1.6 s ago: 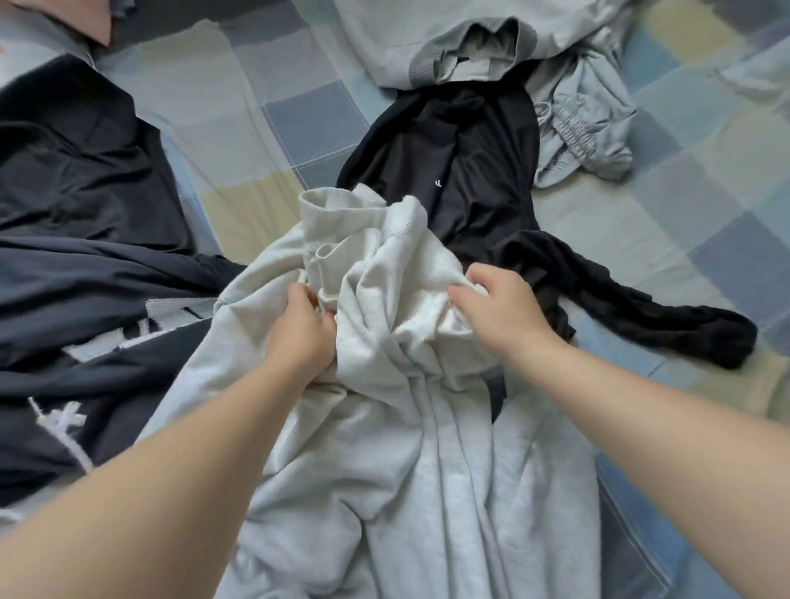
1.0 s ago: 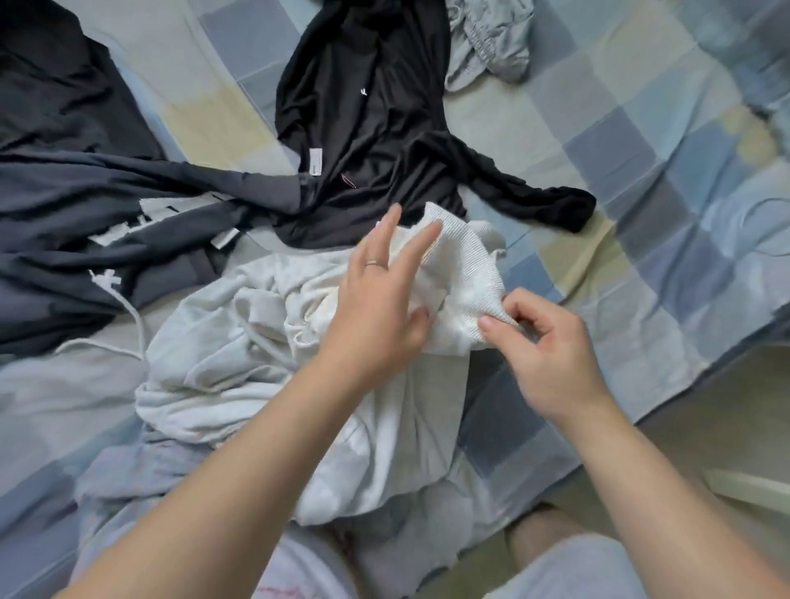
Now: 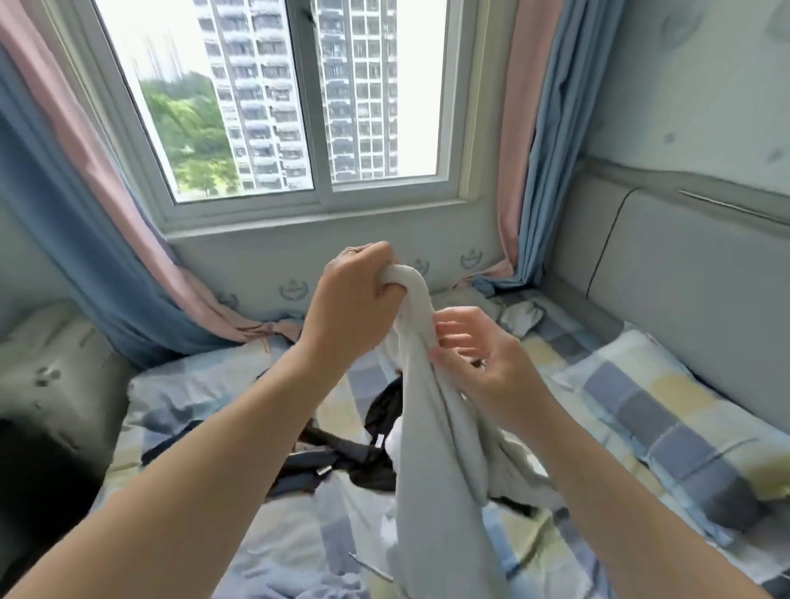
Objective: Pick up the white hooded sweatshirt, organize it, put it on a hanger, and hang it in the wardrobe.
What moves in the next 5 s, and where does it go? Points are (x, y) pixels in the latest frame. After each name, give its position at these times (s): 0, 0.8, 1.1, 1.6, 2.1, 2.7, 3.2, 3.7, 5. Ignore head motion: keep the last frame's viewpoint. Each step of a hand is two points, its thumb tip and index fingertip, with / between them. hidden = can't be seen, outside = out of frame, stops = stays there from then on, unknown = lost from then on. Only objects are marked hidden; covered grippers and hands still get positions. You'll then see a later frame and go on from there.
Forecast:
white hooded sweatshirt with blue letters: (442, 451) (174, 323) (271, 307) (447, 341) (524, 380) (589, 400) (549, 464) (558, 482) (536, 480)
left hand: (379, 285)/(381, 286) (133, 42)/(73, 34) (265, 78)/(248, 78) (415, 143)/(416, 156) (453, 240)/(454, 252) (553, 277)/(559, 288) (550, 319)/(553, 331) (503, 364)/(476, 354) (460, 369)/(467, 399)
right hand: (429, 348)/(431, 318) (289, 220)/(303, 229) (366, 190)/(372, 156) (491, 292)/(512, 289) (553, 292)/(566, 309) (578, 273)/(589, 285) (545, 426)/(555, 433) (565, 385)/(560, 393) (575, 410)/(591, 430)

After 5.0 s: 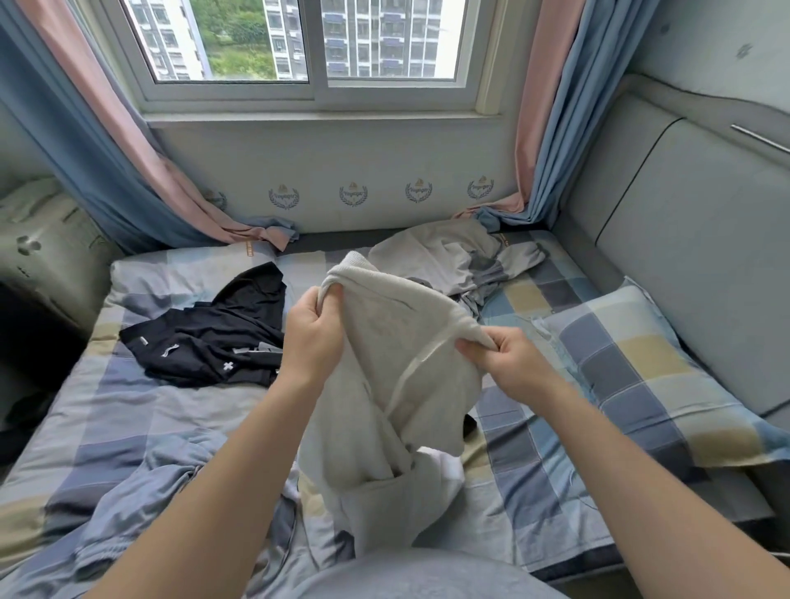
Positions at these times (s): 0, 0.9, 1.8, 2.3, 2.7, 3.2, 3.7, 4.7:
white hooded sweatshirt with blue letters: (389, 401) (444, 424) (392, 429) (440, 430) (470, 434) (434, 412) (427, 397) (373, 468)
left hand: (334, 279)/(334, 312) (428, 356)/(414, 381) (365, 279)/(391, 289) (386, 316)/(381, 302) (460, 402)/(441, 385) (349, 372)/(352, 374) (395, 417)/(371, 390) (381, 369)/(387, 365)
right hand: (456, 342)/(470, 365) (491, 271)/(495, 283) (406, 416)/(417, 418) (481, 353)/(480, 361) (484, 303)/(482, 301) (499, 298)/(496, 299) (481, 272)/(478, 272) (389, 428)/(380, 401)

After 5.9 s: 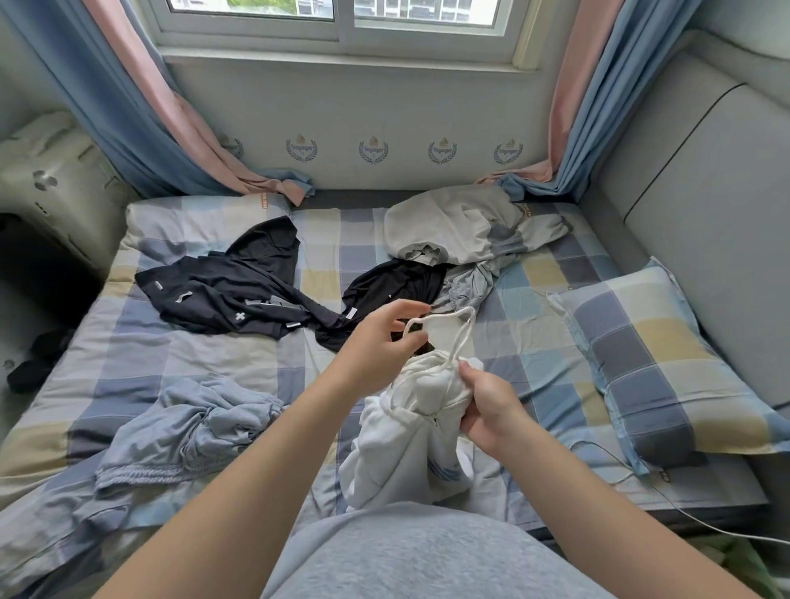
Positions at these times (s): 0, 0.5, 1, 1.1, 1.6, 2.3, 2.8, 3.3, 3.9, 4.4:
white hooded sweatshirt with blue letters: (410, 430) (410, 430) (410, 435) (414, 432) (411, 407) (401, 408) (425, 413) (408, 435) (330, 483) outside
left hand: (426, 330)/(433, 307) (356, 387)/(355, 381) (377, 382)/(367, 419) (396, 402)/(386, 444) (362, 378)/(374, 354) (373, 351)/(418, 349) (390, 453)/(376, 457) (345, 397)/(363, 407) (271, 466)/(284, 470) (247, 516)/(267, 523)
right hand: (457, 365)/(437, 371) (468, 358)/(448, 362) (462, 365)/(439, 369) (459, 364)/(435, 369) (463, 385)/(462, 379) (408, 411)/(390, 432) (470, 400)/(462, 385) (463, 450)/(451, 444) (386, 493)/(375, 484) outside

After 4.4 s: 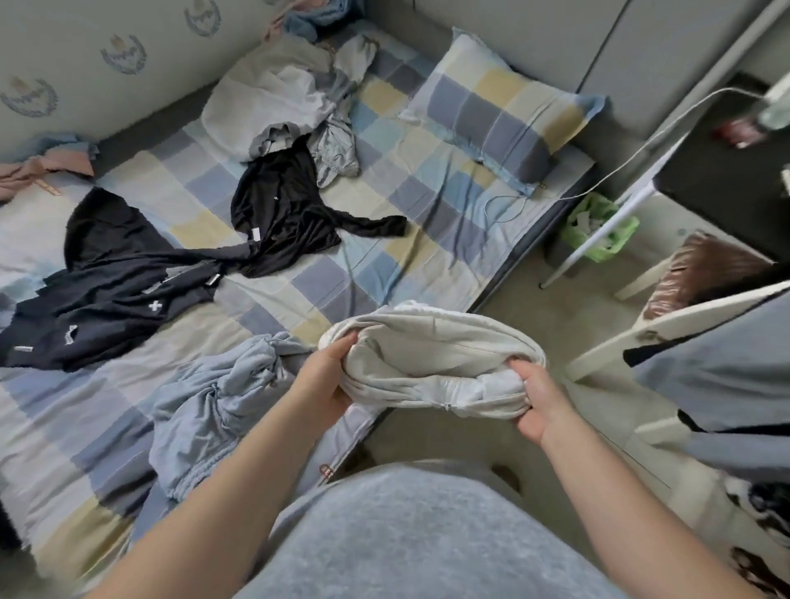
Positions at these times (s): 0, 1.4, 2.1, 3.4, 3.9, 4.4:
white hooded sweatshirt with blue letters: (434, 364) outside hidden hidden hidden hidden

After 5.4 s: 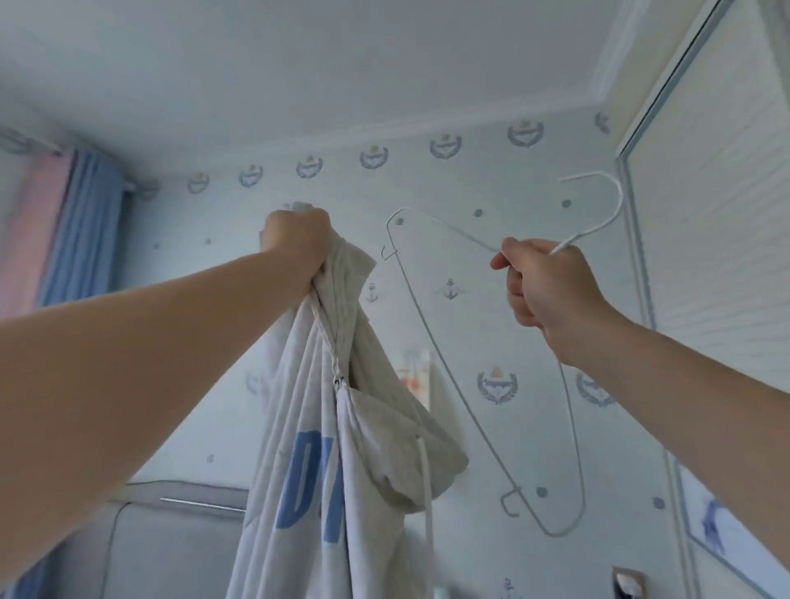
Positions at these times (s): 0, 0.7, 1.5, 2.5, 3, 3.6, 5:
white hooded sweatshirt with blue letters: (339, 438) outside hidden hidden hidden hidden hidden
white wire hanger: (500, 340) outside hidden hidden hidden hidden hidden
left hand: (326, 244)/(309, 237) outside outside unknown
right hand: (507, 248)/(498, 267) outside outside unknown

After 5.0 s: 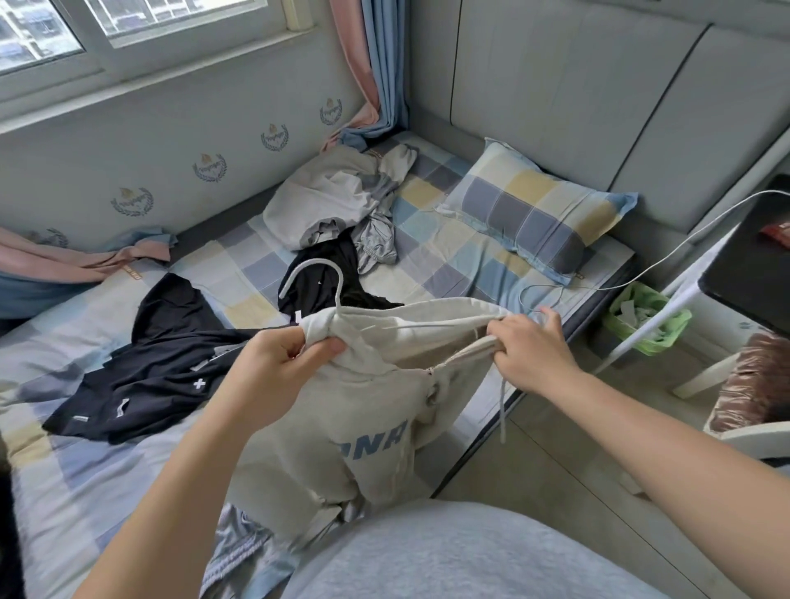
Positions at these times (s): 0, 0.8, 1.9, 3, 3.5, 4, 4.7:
white hooded sweatshirt with blue letters: (370, 414) (394, 405) (416, 376) (420, 393) (398, 387) (397, 390) (392, 393)
white wire hanger: (339, 340) (395, 332) (429, 314) (461, 313) (453, 303) (444, 316) (442, 325)
left hand: (335, 339)/(292, 369) (362, 301)/(357, 312) (339, 252)/(355, 253) (332, 327)/(308, 339) (321, 353)/(314, 329) (301, 323)/(296, 313) (301, 302)/(309, 309)
right hand: (500, 345)/(495, 349) (425, 357)/(424, 341) (415, 282)/(443, 317) (466, 265)/(493, 291) (467, 248)/(481, 283) (452, 272)/(468, 301) (450, 281)/(470, 307)

